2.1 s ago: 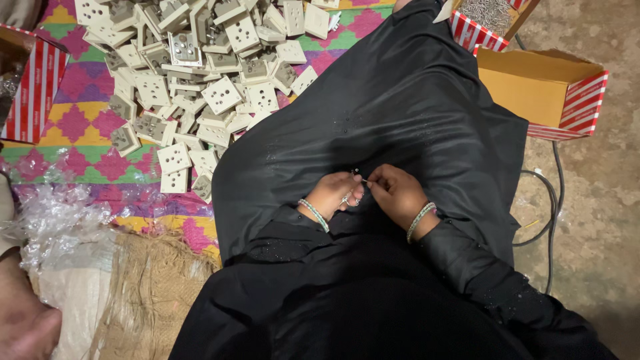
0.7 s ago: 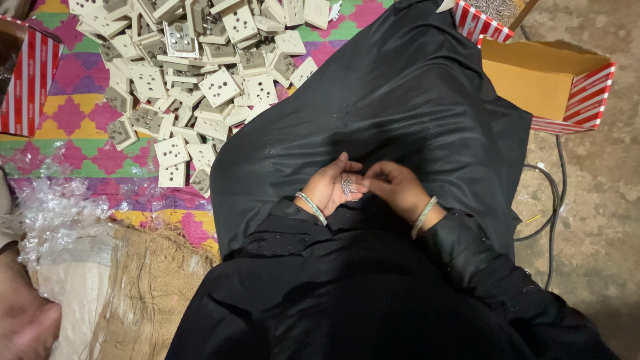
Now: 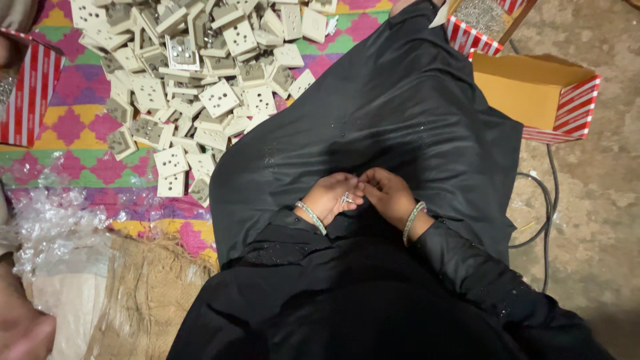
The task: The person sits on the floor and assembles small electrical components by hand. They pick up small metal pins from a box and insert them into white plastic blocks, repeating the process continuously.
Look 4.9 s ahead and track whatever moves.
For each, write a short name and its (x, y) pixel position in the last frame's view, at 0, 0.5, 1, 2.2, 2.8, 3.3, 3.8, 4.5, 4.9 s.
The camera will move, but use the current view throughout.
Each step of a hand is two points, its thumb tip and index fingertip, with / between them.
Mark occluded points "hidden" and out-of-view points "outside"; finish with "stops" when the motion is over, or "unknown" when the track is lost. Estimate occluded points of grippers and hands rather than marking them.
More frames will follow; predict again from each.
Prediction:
left hand: (352, 179)/(358, 184) (351, 178)/(356, 177) (348, 178)/(352, 183) (350, 175)/(357, 184) (350, 172)/(357, 182) (353, 168)/(368, 172) (353, 172)/(366, 177) (355, 185)/(357, 190) (355, 187)/(357, 189)
right hand: (360, 185)/(359, 182) (360, 183)/(359, 175) (363, 187)/(363, 185) (367, 182)/(368, 180) (367, 183)/(369, 181) (358, 192)/(357, 188) (354, 197)/(357, 201) (362, 189)/(362, 186) (363, 190)/(363, 186)

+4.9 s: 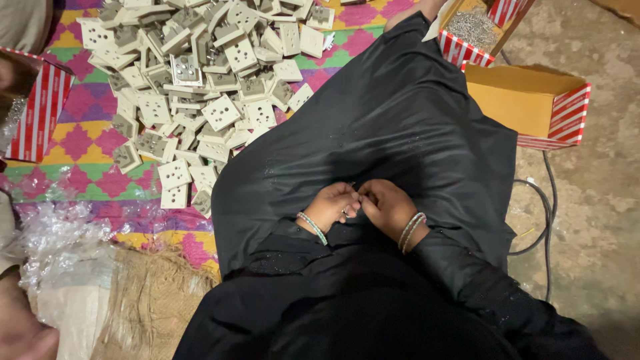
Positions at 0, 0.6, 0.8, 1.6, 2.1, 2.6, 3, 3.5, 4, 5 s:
bunch of small metal screws: (346, 211) (345, 211) (349, 211) (341, 207) (345, 211) (338, 202) (338, 198) (342, 201) (348, 208) (346, 211)
left hand: (354, 196)/(357, 198) (353, 190)/(356, 199) (357, 194)/(357, 196) (351, 187)/(357, 195) (355, 193)/(356, 201) (338, 176)/(349, 188) (331, 172)/(348, 181) (338, 178)/(353, 185) (356, 194)/(358, 195) (356, 190)/(356, 194)
right hand: (362, 198)/(362, 194) (364, 198)/(363, 195) (362, 198)/(364, 195) (365, 196)/(367, 193) (366, 196)/(368, 193) (381, 189)/(376, 181) (346, 221)/(343, 212) (353, 204)/(352, 200) (363, 193)/(359, 190) (361, 193)/(360, 193)

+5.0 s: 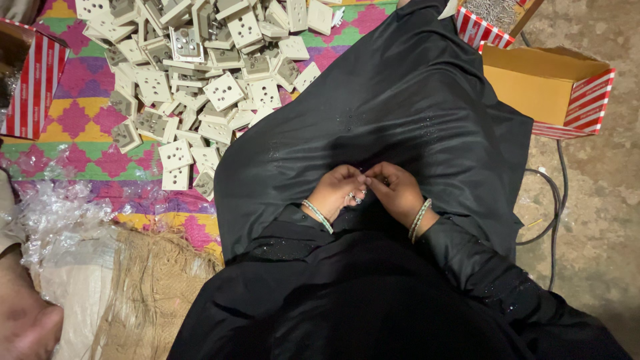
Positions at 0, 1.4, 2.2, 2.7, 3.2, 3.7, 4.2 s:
handful of assembled metal screws: hidden hidden (391, 165) (514, 92) hidden hidden hidden
left hand: (362, 175)/(362, 179) (356, 167)/(357, 187) (353, 168)/(364, 179) (359, 176)/(366, 185) (362, 172)/(369, 178) (364, 171)/(370, 177) (347, 165)/(368, 179)
right hand: (367, 179)/(366, 178) (374, 174)/(372, 172) (390, 173)/(381, 149) (527, 78)/(520, 74) outside (421, 117)/(413, 103) (362, 203)/(358, 198)

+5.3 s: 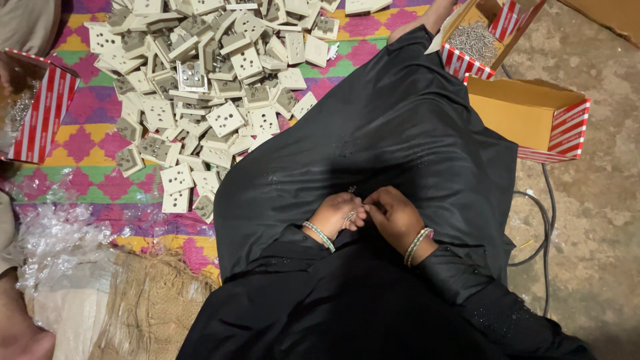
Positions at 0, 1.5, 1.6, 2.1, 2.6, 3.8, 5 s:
left hand: (358, 200)/(362, 206) (353, 191)/(361, 200) (358, 194)/(361, 207) (356, 195)/(363, 206) (358, 197)/(363, 207) (350, 189)/(366, 196) (356, 205)/(360, 209)
right hand: (370, 205)/(370, 201) (371, 204)/(372, 202) (373, 204)/(373, 203) (372, 201)/(374, 197) (372, 204)/(374, 201) (358, 224)/(359, 218) (367, 208)/(366, 206)

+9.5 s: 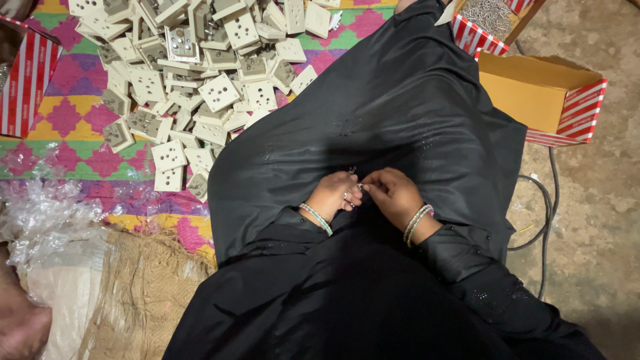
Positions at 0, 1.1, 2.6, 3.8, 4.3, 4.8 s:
right hand: (369, 186)/(366, 182) (370, 184)/(370, 181) (371, 183)/(372, 180) (357, 200)/(361, 196) (358, 193)/(361, 191) (363, 190)/(367, 185)

